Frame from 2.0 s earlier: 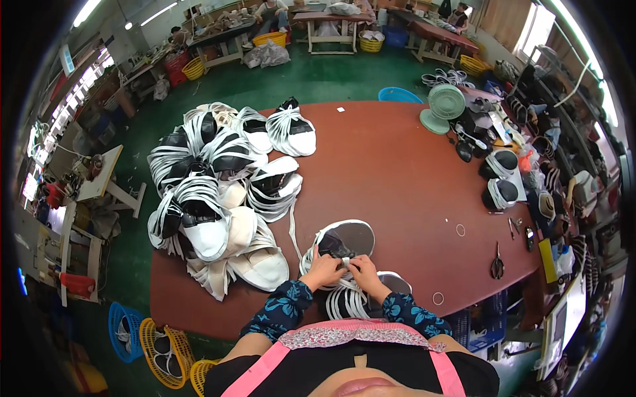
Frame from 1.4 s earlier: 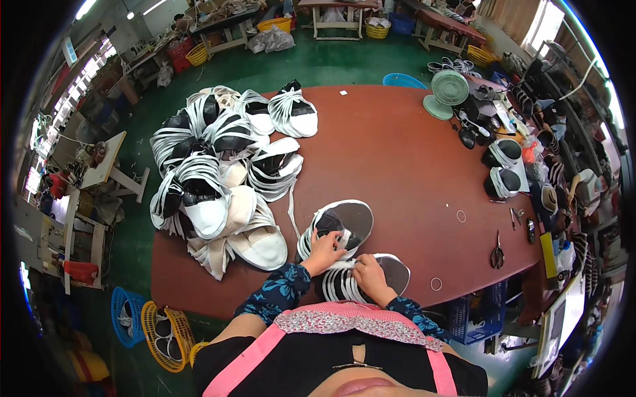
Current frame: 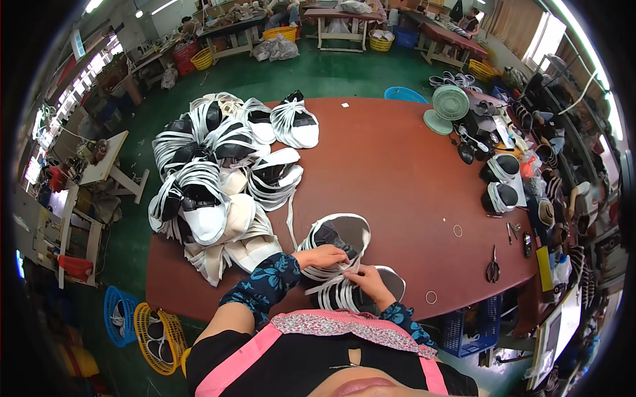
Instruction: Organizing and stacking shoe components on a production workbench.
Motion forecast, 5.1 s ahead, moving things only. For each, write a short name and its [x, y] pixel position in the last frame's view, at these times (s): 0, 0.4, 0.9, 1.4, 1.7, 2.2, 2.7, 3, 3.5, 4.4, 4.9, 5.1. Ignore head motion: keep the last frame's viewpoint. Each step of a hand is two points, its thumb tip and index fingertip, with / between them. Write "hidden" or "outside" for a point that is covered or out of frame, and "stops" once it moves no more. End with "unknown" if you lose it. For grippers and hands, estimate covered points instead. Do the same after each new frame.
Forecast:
bundle of gray-lined black shoe uppers: [348, 265] [351, 263] [351, 264] [357, 271] [357, 271] [357, 272] [358, 269] [356, 269] [359, 271] [359, 274] [361, 268] [366, 267]
white fabric tie strip: [333, 281] [355, 273] [357, 274] [350, 286] [351, 280] [360, 277] [357, 281] [357, 282] [348, 284] [345, 286] [346, 283] [371, 274]
left hand: [345, 257]/[348, 260] [346, 263]/[348, 267] [349, 237]/[354, 245] [324, 245]/[326, 254] [370, 264]/[375, 268] [348, 281]/[344, 284] [358, 265]/[363, 269] [357, 267]/[359, 269] [345, 262]/[346, 260] [348, 267]/[337, 271] [361, 280]/[346, 262] [357, 274]/[347, 258]
right hand: [349, 272]/[347, 272] [350, 267]/[350, 257] [365, 272]/[361, 279] [374, 275]/[369, 292] [350, 280]/[353, 276] [359, 277]/[355, 275] [359, 272]/[358, 269] [360, 271]/[361, 268] [355, 299]/[355, 297] [380, 324]/[379, 322] [394, 271]/[401, 269] [433, 262]/[439, 264]

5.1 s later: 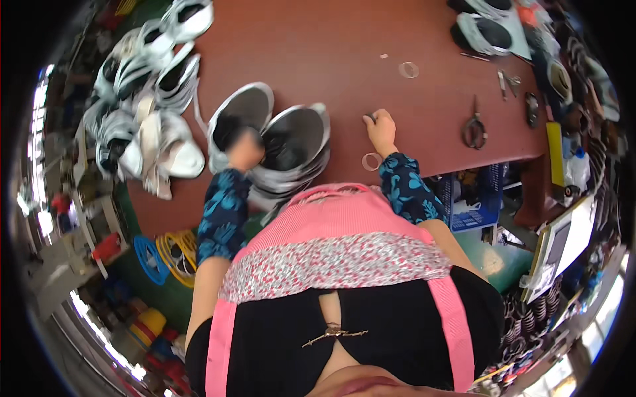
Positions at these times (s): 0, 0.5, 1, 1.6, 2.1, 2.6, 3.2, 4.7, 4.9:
bundle of gray-lined black shoe uppers: [268, 139] [356, 105] [343, 112] [345, 112] stops
white fabric tie strip: [279, 145] [348, 100] [323, 118] stops
small gray block: [373, 118] [435, 112] stops
silver marking pen: [475, 56] [475, 56] [469, 53] [450, 71] [421, 136] [417, 140] [410, 141] [397, 134] [396, 134]
left hand: [256, 152]/[244, 137] [349, 114]/[349, 94] [328, 147]/[309, 138] [313, 161]/[302, 155] [321, 166]/[304, 159] [326, 169]/[336, 154] [347, 157]/[348, 141] [347, 158]/[352, 144] unknown
right hand: [359, 116]/[370, 117] [439, 108]/[446, 106] [463, 50]/[468, 62] [440, 77]/[441, 79] [396, 131]/[392, 131] [393, 134]/[393, 133] [388, 138]/[386, 135] [381, 149]/[385, 152] [381, 150]/[385, 153]

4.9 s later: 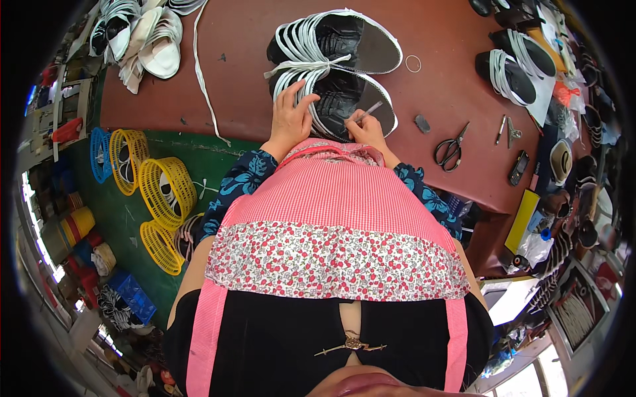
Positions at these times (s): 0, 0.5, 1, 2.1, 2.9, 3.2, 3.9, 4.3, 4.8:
bundle of gray-lined black shoe uppers: [336, 71] [342, 69] [341, 69] [223, 123] [91, 177] [55, 180] [93, 149] stops
white fabric tie strip: [308, 66] [308, 66] [308, 66] [213, 138] [102, 185] [59, 167] hidden hidden hidden
silver marking pen: [369, 111] [429, 110] hidden hidden hidden hidden hidden hidden hidden
right hand: [346, 120]/[349, 125] [422, 100]/[416, 111] [478, 88]/[473, 93] [228, 131]/[230, 123] [88, 178]/[90, 179] [49, 177]/[49, 177] [91, 176]/[91, 177] [91, 156]/[93, 154] [120, 165]/[123, 159]

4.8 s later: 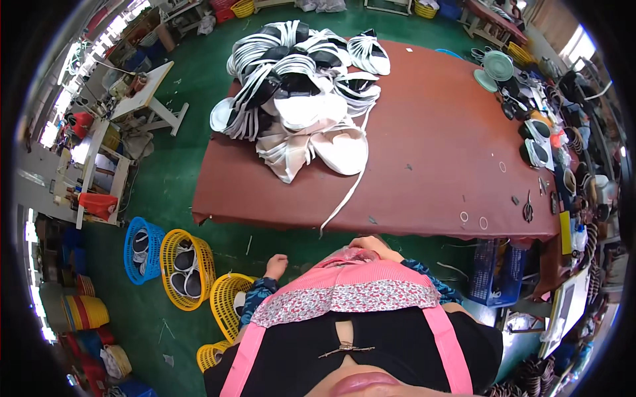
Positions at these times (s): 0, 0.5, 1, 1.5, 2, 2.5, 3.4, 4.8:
long stack of black-and-white shoe uppers: [285, 55] [285, 55] [285, 55] [297, 48] [375, 62] [427, 119] [437, 110] [451, 124]
small bundle of black-and-white shoe uppers: [273, 97] [273, 97] [273, 97] [273, 97] [273, 97] [273, 97] [225, 164] [246, 163]
left hand: [287, 259]/[288, 256] [343, 182]/[342, 177] [327, 59]/[331, 46] [328, 45]/[334, 30] [430, 80]/[436, 62] [364, 120]/[345, 111] [253, 160]/[245, 159] [472, 158]/[471, 154]
right hand: [354, 252]/[351, 246] [411, 194]/[408, 202] [418, 177]/[413, 190] [418, 177]/[413, 190] [426, 166]/[416, 177] [484, 162]/[472, 160] [436, 159]/[430, 163] [481, 203]/[478, 204]

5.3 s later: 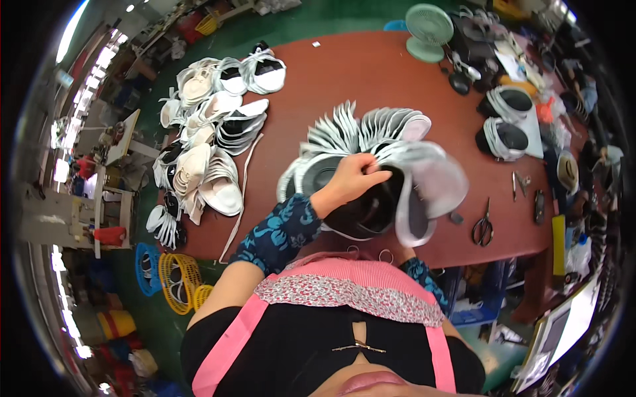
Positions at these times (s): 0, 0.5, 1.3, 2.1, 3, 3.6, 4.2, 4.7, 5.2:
long stack of black-and-white shoe uppers: [353, 164] [338, 174] [300, 188] [313, 179] [308, 186] [309, 182] [308, 183] [307, 186] [302, 184]
short stack of black buckled shoe uppers: hidden hidden [350, 148] [366, 144] [367, 159] [370, 157] [372, 155] [373, 159] [378, 154]
long white fabric tie strip: hidden hidden hidden hidden [390, 189] [392, 189] [393, 217] [385, 211] [388, 172]
left hand: [383, 177]/[359, 177] [263, 168]/[274, 166] [332, 186]/[336, 158] [362, 154]/[356, 131] [352, 196]/[343, 161] [352, 192]/[344, 157] [364, 206]/[344, 166] [362, 172]/[350, 147] [378, 159]/[365, 150]
right hand: [396, 206]/[385, 194] [342, 183]/[353, 156] [340, 211]/[357, 202] [354, 200]/[352, 197] [406, 185]/[401, 188] [410, 191]/[404, 194] [407, 204]/[396, 217] [386, 200]/[401, 201] [374, 173]/[366, 177]

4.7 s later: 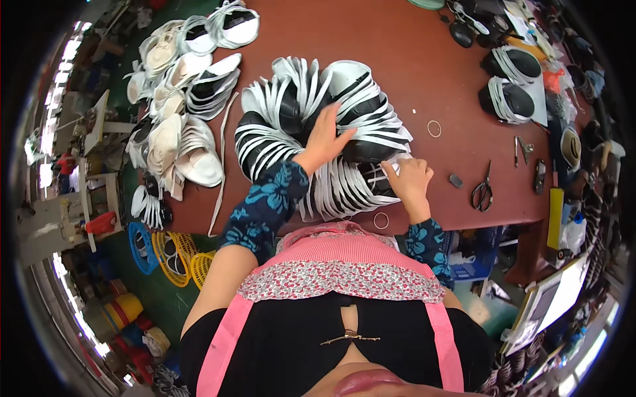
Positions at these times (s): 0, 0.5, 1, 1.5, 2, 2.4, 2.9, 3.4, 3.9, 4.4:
long stack of black-and-white shoe uppers: [290, 149] [284, 147] [284, 147] [284, 147] [284, 147] [284, 147] [272, 152] [298, 151] [306, 169] [300, 174]
short stack of black buckled shoe uppers: [366, 114] [371, 106] [452, 66] [457, 79] [449, 88] stops
long white fabric tie strip: [382, 177] [387, 136] [390, 81] [393, 124] [385, 136] [415, 115] [501, 176] [483, 182] [442, 135] [504, 128]
left hand: [354, 132]/[339, 103] [372, 114]/[356, 103] [417, 44]/[444, 49] [430, 130]/[421, 119] [463, 205]/[460, 201] [432, 198]/[439, 181] [381, 154]/[380, 119] [422, 178]/[424, 169] [418, 196]/[421, 183] [415, 194]/[417, 184]
right hand: [382, 164]/[398, 164] [368, 133]/[358, 136] [446, 114]/[467, 88] [463, 122]/[457, 103] [399, 141]/[393, 149] [429, 121]/[420, 121] [579, 248]/[578, 237] [524, 140]/[517, 140] [432, 171]/[435, 165] [519, 121]/[521, 114]

